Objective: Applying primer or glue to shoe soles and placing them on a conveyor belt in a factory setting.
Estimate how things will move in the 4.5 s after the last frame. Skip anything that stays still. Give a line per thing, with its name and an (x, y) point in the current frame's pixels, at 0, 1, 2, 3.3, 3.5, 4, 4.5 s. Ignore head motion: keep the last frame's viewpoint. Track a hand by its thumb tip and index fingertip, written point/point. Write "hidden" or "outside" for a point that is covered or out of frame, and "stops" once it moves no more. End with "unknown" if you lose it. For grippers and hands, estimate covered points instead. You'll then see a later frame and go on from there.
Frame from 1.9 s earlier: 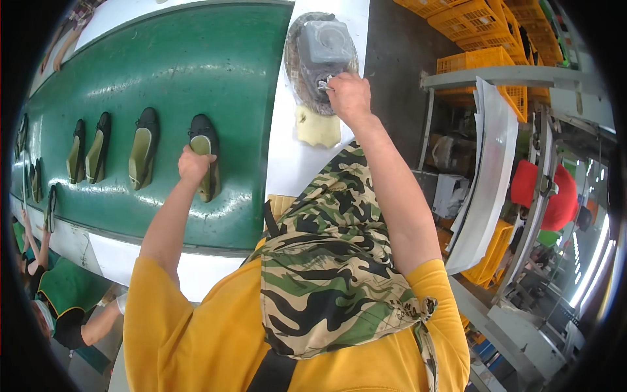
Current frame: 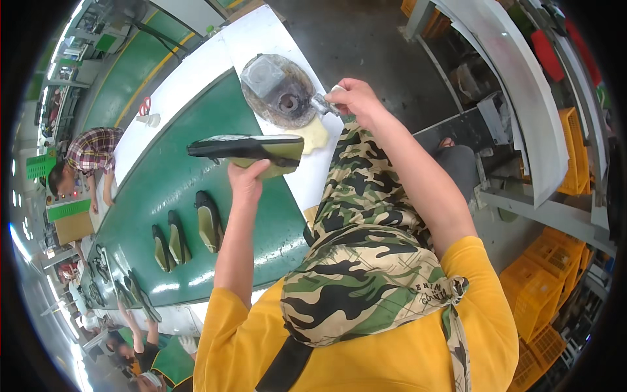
crumpled gray-white cloth: (325, 102) (313, 117) (316, 80) (358, 115) (385, 127) (438, 135) (426, 144)
black shoe on green last: (250, 154) (286, 155) (309, 131) (331, 140) (335, 131) (333, 107) (385, 92)
left hand: (265, 164)/(251, 145) (308, 157)/(283, 123) (318, 169)/(309, 135) (322, 137)/(337, 116) (322, 124)/(334, 107) (327, 98)/(334, 90) (382, 90)/(384, 81)
right hand: (327, 96)/(334, 96) (316, 112)/(321, 108) (319, 75)/(329, 71) (368, 113)/(374, 110) (392, 124)/(397, 118) (443, 135)/(448, 135) (430, 144)/(434, 145)

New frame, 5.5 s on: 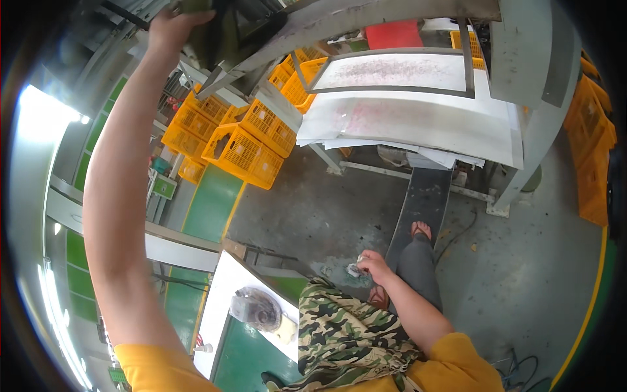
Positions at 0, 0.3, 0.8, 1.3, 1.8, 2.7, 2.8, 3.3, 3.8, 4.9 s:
crumpled gray-white cloth: (355, 268) (354, 269) (362, 265) (380, 259) (384, 261) (291, 297) (287, 298) (286, 295) (274, 305) (265, 301)
black shoe on green last: (272, 389) (272, 389) (272, 389) (279, 384) (283, 382) (249, 333) (251, 333) (244, 342) (256, 331) (270, 319)
left hand: (212, 13)/(198, 6) (236, 34)/(225, 32) (293, 325)/(283, 313) (291, 389)/(275, 389) (296, 385)/(290, 389) (284, 334)/(268, 320) (288, 333)/(269, 318) (277, 332)/(259, 319) (289, 325)/(271, 310) (302, 320)/(288, 309)
right hand: (358, 264)/(361, 262) (359, 265)/(363, 264) (366, 261)/(369, 258) (381, 253)/(380, 251) (385, 255)/(384, 251) (291, 293)/(294, 289) (287, 296)/(290, 292) (286, 292)/(291, 289) (273, 301)/(276, 298) (264, 298)/(270, 295)

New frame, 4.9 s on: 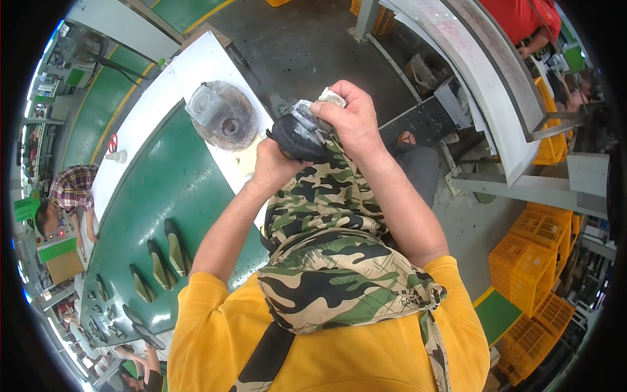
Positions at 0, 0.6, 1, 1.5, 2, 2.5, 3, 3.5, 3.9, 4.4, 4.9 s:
crumpled gray-white cloth: (311, 111) (318, 91) (326, 81) (321, 104) (335, 145) (342, 149) (340, 139) (357, 139) (364, 138) (406, 138) (399, 144)
black shoe on green last: (299, 140) (305, 141) (312, 155) (312, 160) (308, 151) (308, 147) (295, 143) (293, 139) (299, 127) (309, 129) (335, 120)
left hand: (313, 160)/(303, 135) (308, 184)/(312, 145) (306, 181)/(323, 140) (299, 162)/(323, 139) (290, 144)/(311, 129) (293, 144)/(312, 129) (277, 135)/(298, 122) (287, 144)/(286, 123) (310, 143)/(296, 116) (318, 146)/(307, 117) (343, 133)/(330, 104)
right hand: (315, 106)/(324, 106) (325, 89)/(333, 89) (334, 81)/(341, 79) (331, 103)/(337, 100) (341, 145)/(348, 139) (350, 150)/(357, 144) (346, 138)/(353, 134) (354, 142)/(358, 138) (367, 133)/(373, 132) (413, 137)/(416, 138) (406, 141)/(409, 142)

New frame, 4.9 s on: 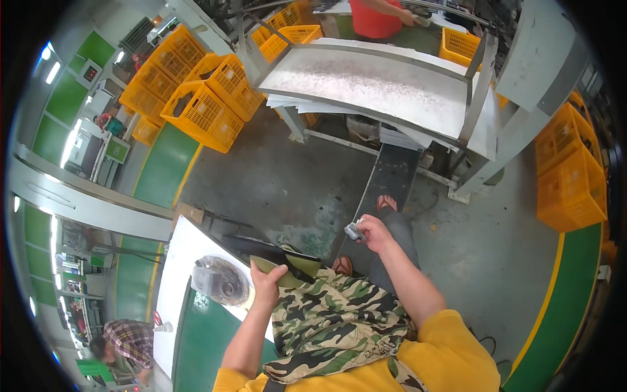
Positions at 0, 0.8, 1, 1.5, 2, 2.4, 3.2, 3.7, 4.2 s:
crumpled gray-white cloth: (354, 231) (349, 231) (350, 233) (349, 237) (344, 236) (350, 235) (371, 227) stops
black shoe on green last: (274, 262) (255, 65) (278, 41) (286, 70) (279, 63) stops
left hand: (284, 267)/(267, 250) (264, 81)/(239, 60) (278, 60)/(259, 40) (280, 71)/(264, 61) (299, 277)/(291, 258) (312, 279)/(305, 269) stops
right hand: (358, 225)/(361, 223) (353, 227)/(356, 225) (353, 228)/(356, 227) (352, 232)/(354, 231) (348, 232)/(349, 229) (350, 230)/(354, 227) (376, 220)/(374, 218) stops

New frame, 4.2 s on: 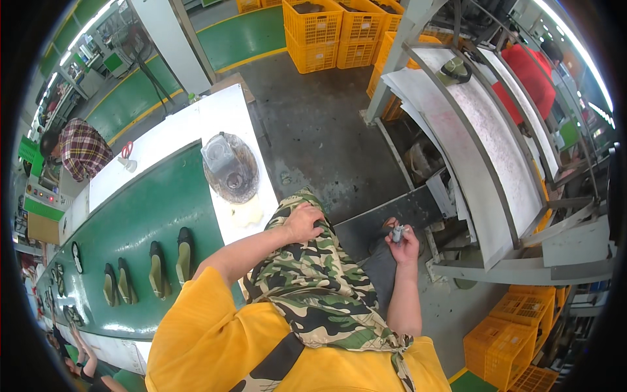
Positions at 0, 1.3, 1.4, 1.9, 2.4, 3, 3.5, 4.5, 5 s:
crumpled gray-white cloth: (398, 233) (397, 234) (397, 233) (396, 233) (398, 233) (402, 230) (397, 230) (389, 211) (354, 191)
black shoe on green last: (185, 257) (185, 257) (185, 257) (185, 257) (185, 257) (196, 254) (202, 252) (264, 191) (290, 214)
left hand: (320, 231)/(321, 220) (320, 230)/(321, 220) (319, 230)/(321, 220) (320, 230)/(321, 220) (320, 230)/(320, 221) (206, 251)/(188, 242) (211, 266)/(201, 260) (271, 198)/(268, 171) (306, 228)/(307, 197)
right hand: (406, 232)/(405, 229) (405, 233)/(402, 227) (406, 233)/(402, 228) (404, 233)/(402, 225) (406, 232)/(404, 228) (409, 228)/(407, 225) (404, 228)/(404, 228) (398, 208)/(399, 208) (358, 188)/(365, 188)

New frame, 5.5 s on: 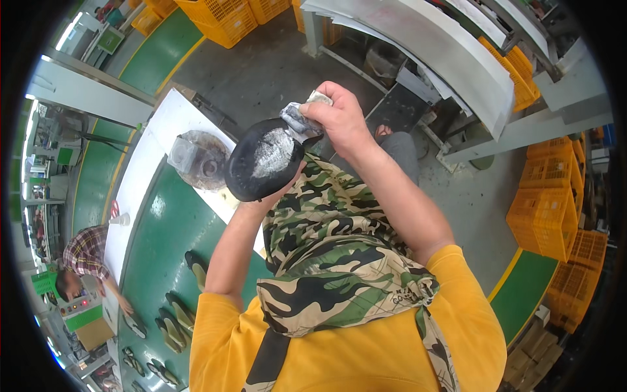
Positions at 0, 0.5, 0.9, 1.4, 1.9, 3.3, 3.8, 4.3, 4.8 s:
crumpled gray-white cloth: (301, 117) (291, 112) (280, 99) (276, 91) (294, 130) (327, 134) (360, 143) (349, 147) (344, 146)
black shoe on green last: (268, 159) (280, 151) (279, 149) (291, 170) (291, 174) (280, 156) (296, 115) outside hidden
left hand: (303, 166)/(294, 141) (310, 160)/(301, 142) (309, 178)/(298, 147) (303, 198)/(312, 157) (289, 187)/(309, 149) (306, 171)/(290, 151) (289, 136)/(277, 113) outside unknown
right hand: (303, 107)/(312, 104) (296, 105)/(307, 105) (286, 92)/(295, 91) (285, 89)/(295, 85) (303, 126)/(310, 121) (336, 134)/(339, 129) (365, 140)/(367, 140) (354, 142)/(356, 142) (347, 142)/(347, 141)

